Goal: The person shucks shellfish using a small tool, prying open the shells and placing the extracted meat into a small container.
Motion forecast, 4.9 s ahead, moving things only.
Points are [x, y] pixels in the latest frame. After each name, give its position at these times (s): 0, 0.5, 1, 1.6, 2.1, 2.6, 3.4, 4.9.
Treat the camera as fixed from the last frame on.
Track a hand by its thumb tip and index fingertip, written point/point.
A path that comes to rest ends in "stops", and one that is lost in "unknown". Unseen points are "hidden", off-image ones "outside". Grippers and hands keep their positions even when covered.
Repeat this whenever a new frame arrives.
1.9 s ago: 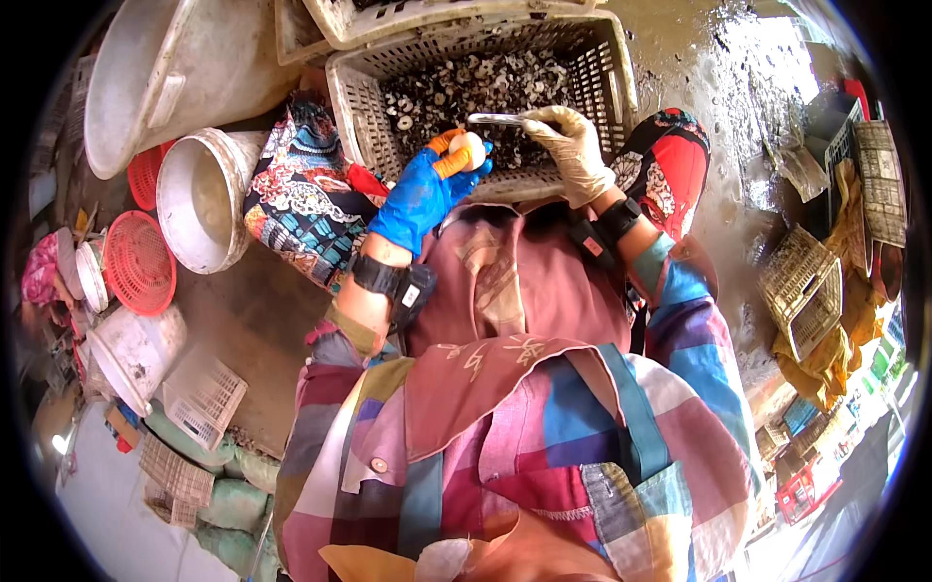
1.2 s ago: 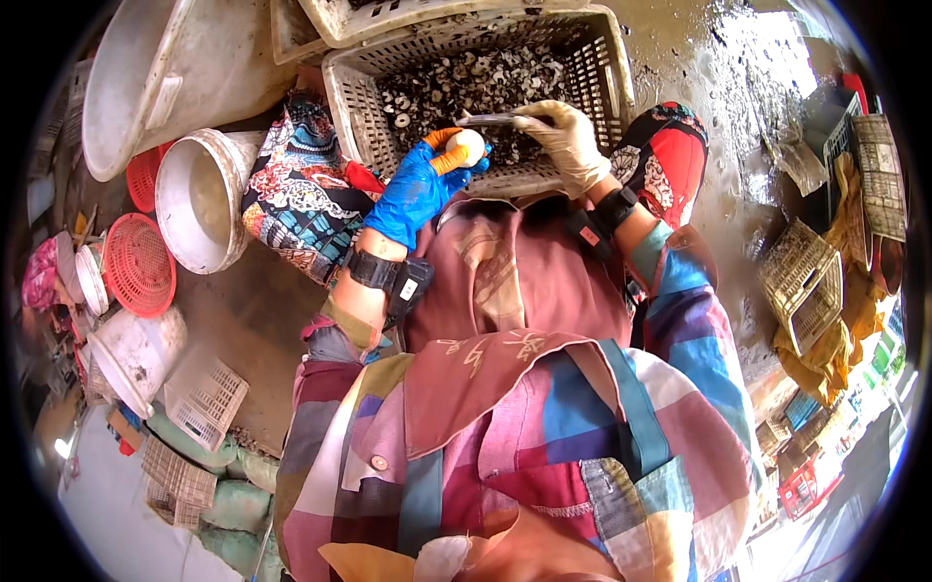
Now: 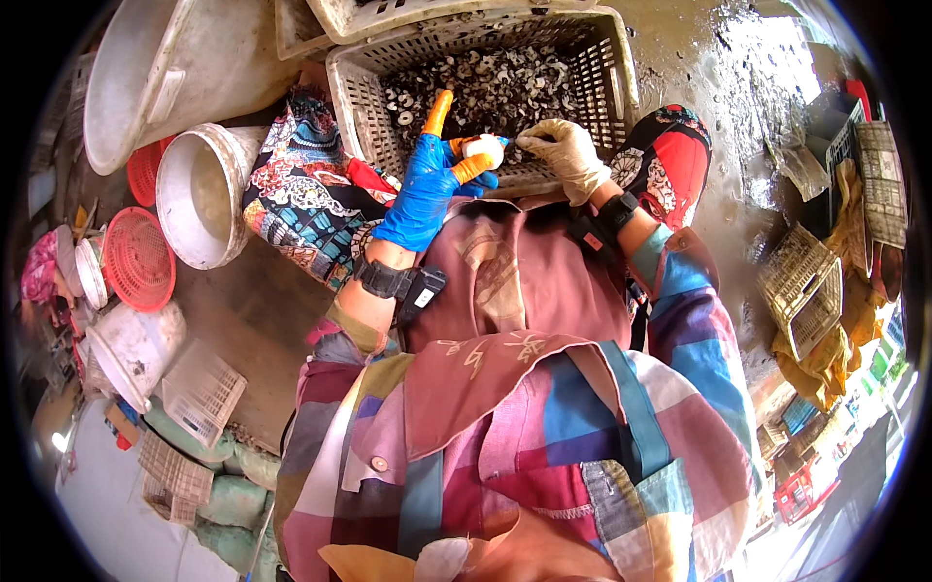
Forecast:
small metal peeling knife: [513, 141] [470, 136] [506, 115] [505, 116] [494, 121] [485, 126] [475, 139] [518, 71]
peeled white water chestnut: [485, 151] [464, 130] [471, 143] [470, 145] [468, 146] [468, 146] [471, 144] [503, 78]
left hand: [486, 156]/[457, 101] [455, 132]/[462, 109] [464, 143]/[473, 121] [464, 145]/[473, 130] [463, 144]/[468, 122] [463, 145]/[464, 126] [490, 152]/[456, 100] [489, 11]/[483, 8]
right hand: [519, 143]/[522, 140] [504, 138]/[506, 123] [531, 123]/[530, 114] [528, 123]/[527, 113] [518, 125]/[518, 117] [511, 130]/[508, 122] [507, 140]/[507, 126] [540, 89]/[540, 79]

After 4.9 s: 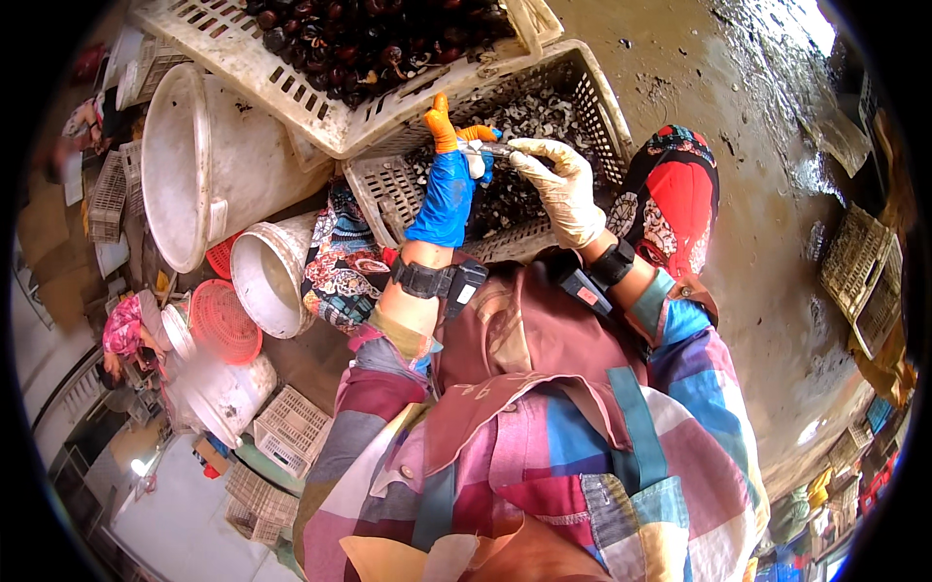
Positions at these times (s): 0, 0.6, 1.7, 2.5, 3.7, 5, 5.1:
small metal peeling knife: [492, 148] [511, 139] [498, 141] [483, 180] [481, 200] [475, 211] [483, 201]
peeled white water chestnut: [475, 164] [469, 167] [403, 145] [423, 208] [456, 222] [447, 231] [446, 231]
water chestnut: hidden hidden [420, 126] [437, 185] [470, 210] stops
left hand: [430, 116]/[445, 93] [437, 124]/[463, 110] [433, 140]/[427, 110] [459, 194]/[438, 172] [496, 218]/[488, 202] [476, 221]/[476, 196] [473, 230]/[476, 205]
right hand: [516, 161]/[516, 149] [534, 153]/[531, 143] [523, 152]/[521, 154] [508, 182]/[510, 176] [504, 199]/[502, 189] [504, 212]/[504, 201] [510, 202]/[511, 194]

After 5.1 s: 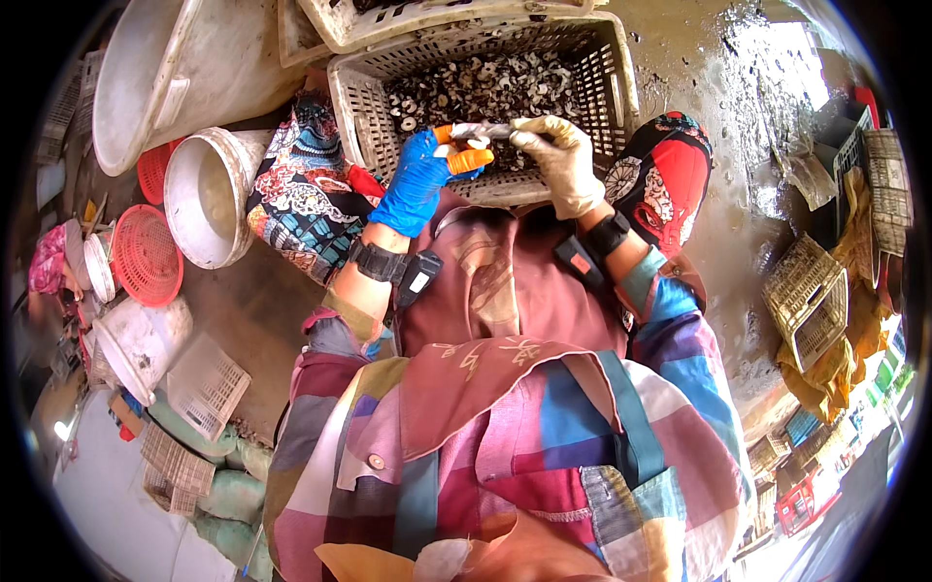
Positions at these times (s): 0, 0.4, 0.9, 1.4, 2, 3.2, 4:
small metal peeling knife: [486, 131] [496, 122] [478, 146] [510, 114] [505, 144] [496, 179] [485, 145]
peeled white water chestnut: [443, 151] [445, 153] [440, 156] [436, 159] [437, 162] [445, 192] hidden
water chestnut: [476, 140] [474, 144] [470, 145] [462, 144] [465, 157] [472, 201] [447, 144]
left hand: [476, 155]/[481, 131] [493, 159]/[486, 135] [495, 162]/[482, 136] [480, 161]/[472, 134] [476, 176]/[481, 150] [473, 230]/[483, 206] [466, 153]/[443, 129]
right hand: [516, 138]/[519, 130] [521, 128]/[524, 120] [510, 146]/[512, 134] [536, 124]/[538, 116] [536, 136]/[533, 123] [524, 166]/[516, 151] [511, 146]/[514, 142]

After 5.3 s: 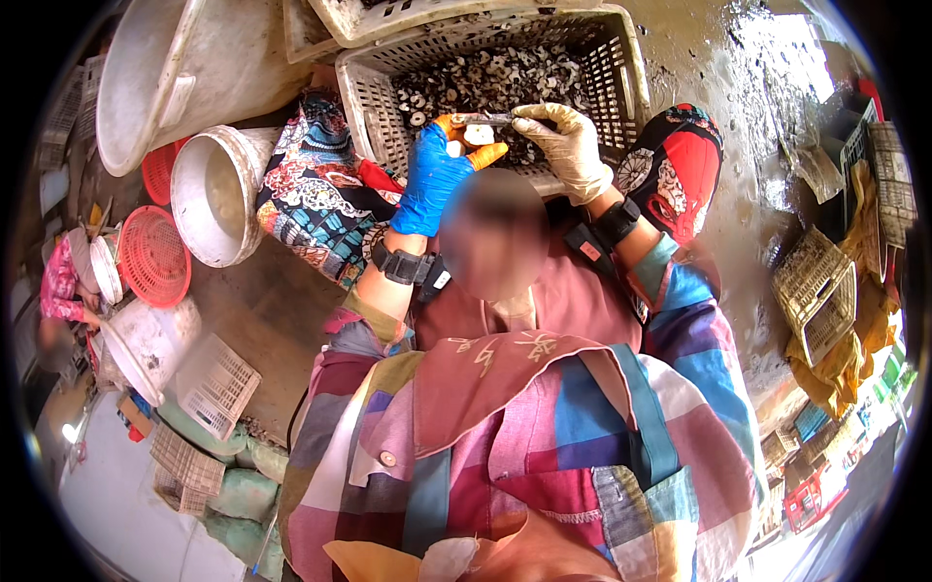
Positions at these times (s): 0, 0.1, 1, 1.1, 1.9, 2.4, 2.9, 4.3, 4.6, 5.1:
small metal peeling knife: [489, 118] [497, 109] [502, 126] [502, 130] [501, 111] [517, 120] [506, 128] [511, 110] [500, 119] [511, 119]
peeled white water chestnut: [454, 148] [451, 147] hidden hidden [471, 162] [462, 176] [461, 180] [462, 167] [467, 165] [466, 173]
left hand: [503, 149]/[485, 125] [498, 144]/[481, 118] [483, 137]/[465, 110] [482, 140]/[464, 113] [481, 135]/[487, 120] [478, 145]/[482, 126] [479, 156]/[486, 136] [474, 138]/[488, 126] [471, 135]/[481, 117] [481, 145]/[485, 124]
right hand: [518, 125]/[518, 114] [524, 119]/[524, 108] [529, 128]/[537, 123] [527, 130]/[533, 126] [531, 116]/[531, 108] [537, 124]/[538, 119] [529, 130]/[530, 121] [540, 120]/[539, 115] [528, 130]/[532, 116] [538, 128]/[538, 120]

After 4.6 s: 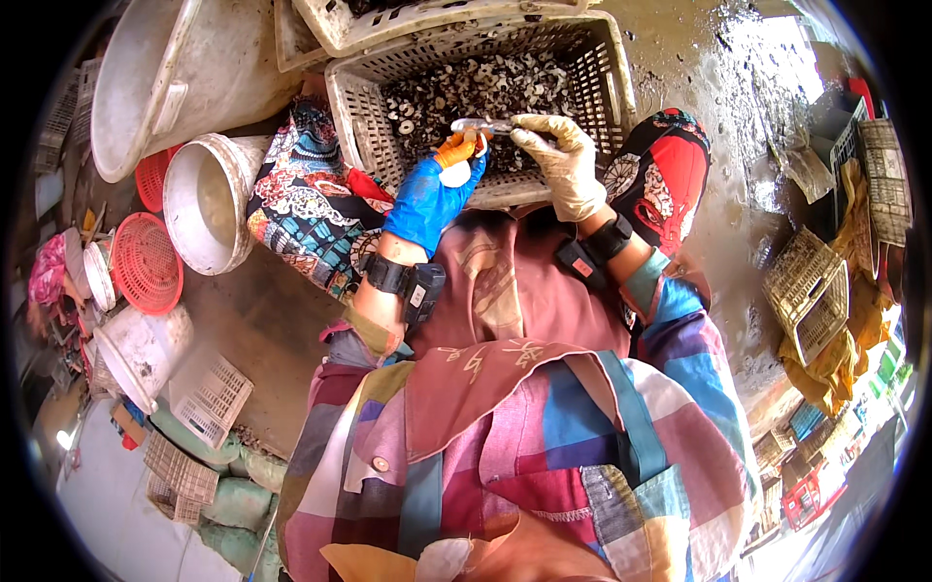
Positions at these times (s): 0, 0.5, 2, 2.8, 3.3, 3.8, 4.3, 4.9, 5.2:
small metal peeling knife: [486, 127] [497, 127] [483, 138] [497, 126] [518, 118] [507, 118] [517, 111] [516, 60] [517, 71]
water chestnut: [473, 141] [475, 149] [463, 149] [472, 151] [309, 137] hidden hidden hidden hidden
dark water chestnut: hidden hidden hidden hidden hidden hidden hidden [472, 47] [464, 69]
left hand: [458, 143]/[468, 125] [468, 153]/[472, 132] [465, 156]/[467, 129] [473, 157]/[473, 136] [315, 145]/[298, 119] [128, 108]/[91, 108] outside [490, 63]/[479, 28] [491, 83]/[479, 54]
right hand: [514, 137]/[518, 123] [525, 135]/[525, 127] [512, 142]/[512, 130] [520, 132]/[519, 123] [541, 129]/[542, 128] [533, 127]/[535, 125] [540, 125]/[537, 126] [550, 78]/[550, 79] [553, 82]/[556, 75]

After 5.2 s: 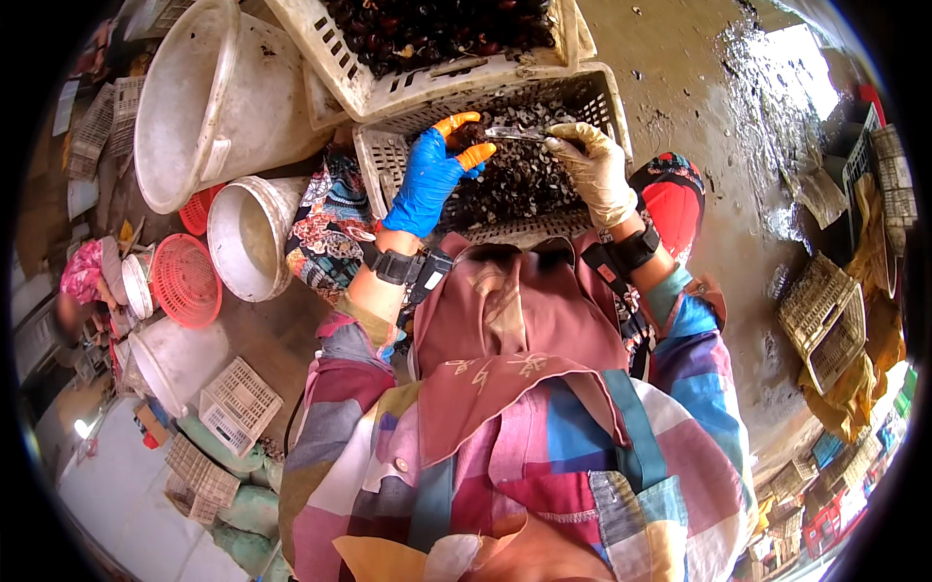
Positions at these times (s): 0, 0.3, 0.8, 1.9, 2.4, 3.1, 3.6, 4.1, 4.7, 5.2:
small metal peeling knife: [517, 134] [522, 173] [495, 165] [535, 172] [481, 173] [484, 198] [479, 203] [501, 174] [487, 171] [495, 166]
dark water chestnut: [469, 137] [485, 180] [484, 182] [500, 197] [491, 197] [476, 206] [471, 211] [455, 183] [472, 179] [455, 165]
left hand: [492, 150]/[482, 120] [497, 197]/[501, 168] [500, 194]/[493, 174] [509, 208]/[506, 187] [506, 219]/[492, 189] [494, 213]/[496, 199] [484, 215]/[487, 207] [480, 196]/[459, 169] [494, 183]/[473, 167] [481, 177]/[457, 151]
right hand: [549, 143]/[553, 135] [552, 161]/[550, 149] [522, 172]/[521, 168] [550, 176]/[552, 171] [506, 182]/[506, 181] [512, 197]/[512, 190] [508, 199]/[508, 190] [530, 183]/[532, 175] [509, 178]/[512, 174] [525, 174]/[529, 167]

